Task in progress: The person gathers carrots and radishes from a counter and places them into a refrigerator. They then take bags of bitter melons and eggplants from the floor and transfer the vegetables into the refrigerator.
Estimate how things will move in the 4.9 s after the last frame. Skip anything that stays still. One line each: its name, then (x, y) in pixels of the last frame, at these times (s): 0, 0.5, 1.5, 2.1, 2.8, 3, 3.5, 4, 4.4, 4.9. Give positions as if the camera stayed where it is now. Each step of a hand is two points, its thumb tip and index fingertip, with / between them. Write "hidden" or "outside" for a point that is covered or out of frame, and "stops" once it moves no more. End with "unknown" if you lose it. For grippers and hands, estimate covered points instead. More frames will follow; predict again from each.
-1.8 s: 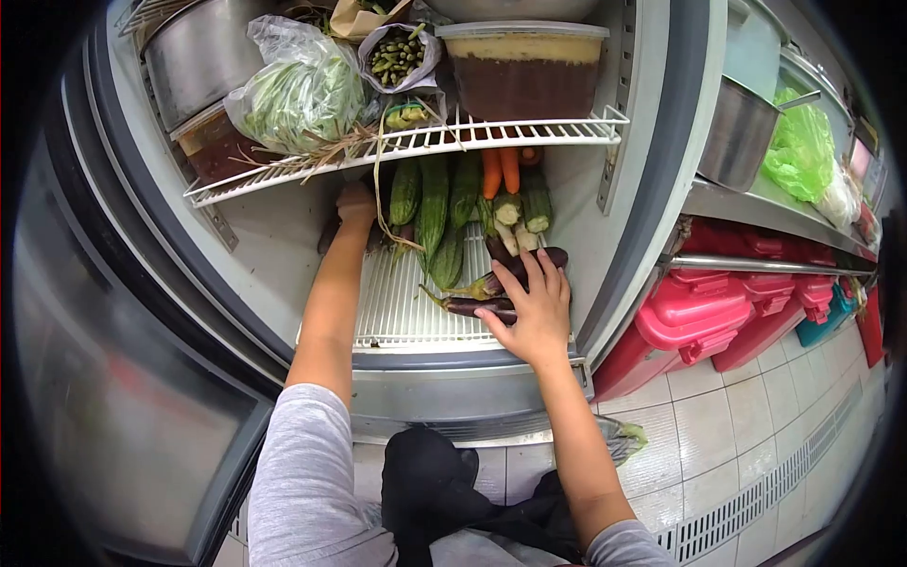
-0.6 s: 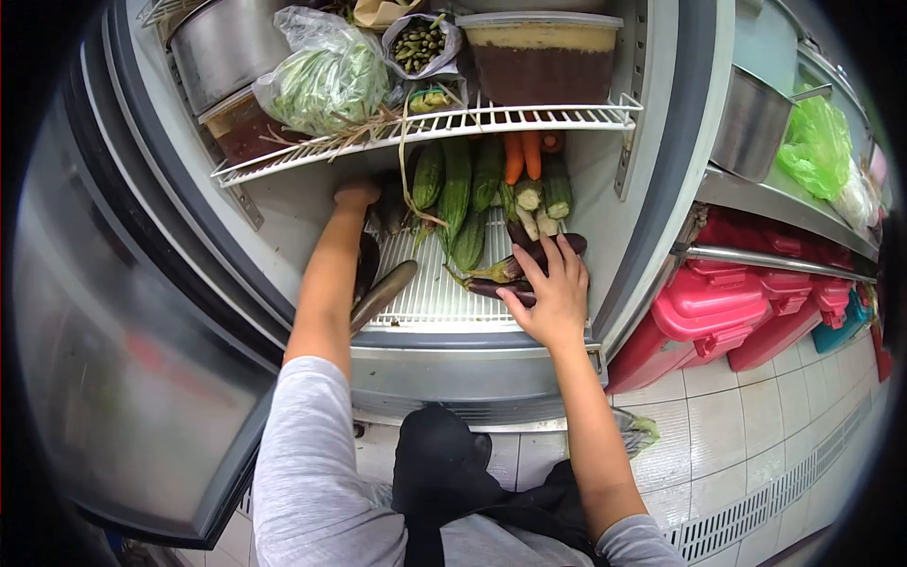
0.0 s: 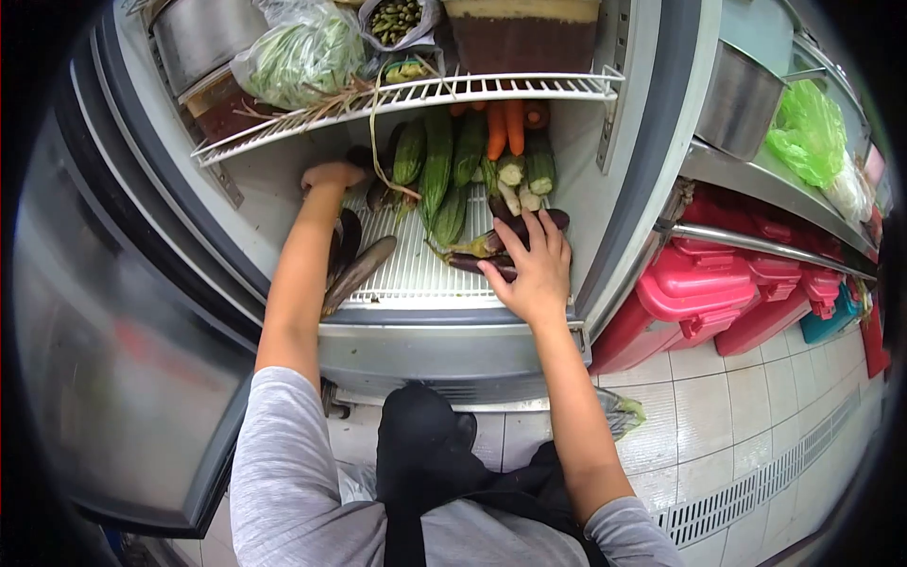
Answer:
green plastic bag: (621, 412) (621, 412) (603, 430) (617, 431) (614, 431) (615, 431) (624, 425) (613, 416) (619, 428) (588, 420)
pair of purple eggplants: hidden hidden hidden hidden (585, 434) (588, 433) (614, 430) (596, 427) (609, 445) (609, 445)
long purple eggplant: hidden hidden hidden hidden (602, 450) (598, 449) (615, 449) (613, 444) (634, 455) (630, 453)
left hand: (365, 175)/(339, 173) (350, 250)/(301, 214) (557, 472)/(573, 456) (587, 453)/(604, 442) (567, 454)/(574, 441) (569, 456)/(578, 435) (596, 453)/(605, 422) (587, 448)/(580, 421) (581, 460)/(590, 425) (596, 439)/(608, 430)
right hand: (490, 263)/(502, 224) (491, 270)/(509, 227) (584, 423)/(598, 420) (589, 455)/(598, 448) (595, 456)/(608, 462) (581, 454)/(603, 456) (601, 462)/(616, 463) (612, 439)/(605, 448) (641, 459)/(627, 453) (637, 459)/(624, 456)

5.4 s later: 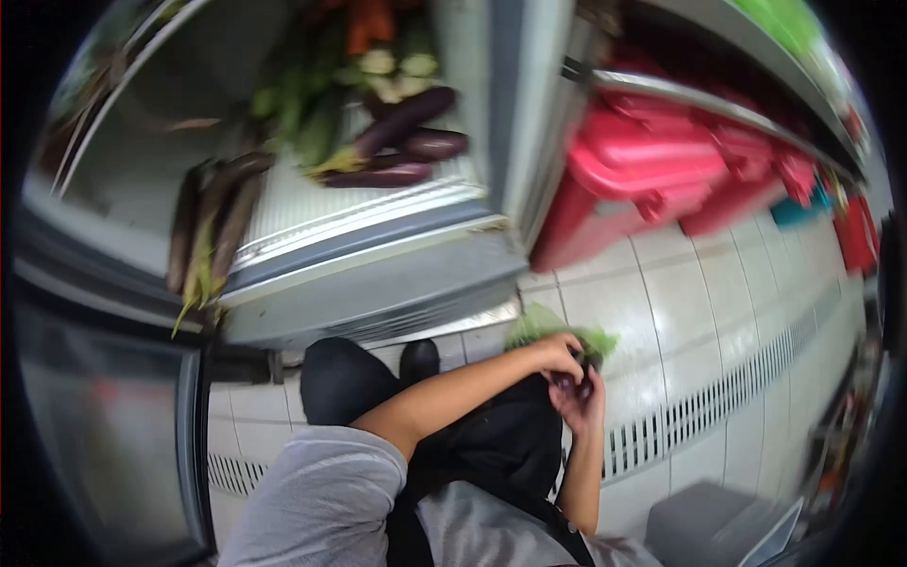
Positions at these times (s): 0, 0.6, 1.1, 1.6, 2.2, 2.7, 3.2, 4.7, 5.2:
green plastic bag: (560, 337) (560, 337) (560, 337) (560, 337) (560, 337) (560, 337) (567, 345) (602, 351) (616, 343)
pair of purple eggplants: (564, 377) (133, 240) (226, 98) hidden hidden hidden hidden hidden hidden
long purple eggplant: (585, 383) (542, 381) (555, 393) (292, 212) hidden hidden hidden hidden hidden
bunch of purple eggplants: hidden hidden hidden hidden (566, 356) (566, 356) (572, 353) (575, 372) (570, 369)
left hand: (578, 381)/(578, 350) (136, 324)/(125, 208) (235, 124)/(233, 92) (221, 123)/(217, 113) (220, 81)/(202, 81) (296, 279)/(310, 253) (552, 369)/(562, 359) (564, 389)/(570, 350) (537, 378)/(542, 348)
right hand: (594, 367)/(573, 368) (563, 453)/(541, 456) (559, 469)/(547, 460) (346, 364)/(332, 322) (308, 366)/(311, 252) (597, 381)/(595, 385) (556, 370)/(558, 353) (572, 388)/(573, 353) (587, 397)/(580, 360)

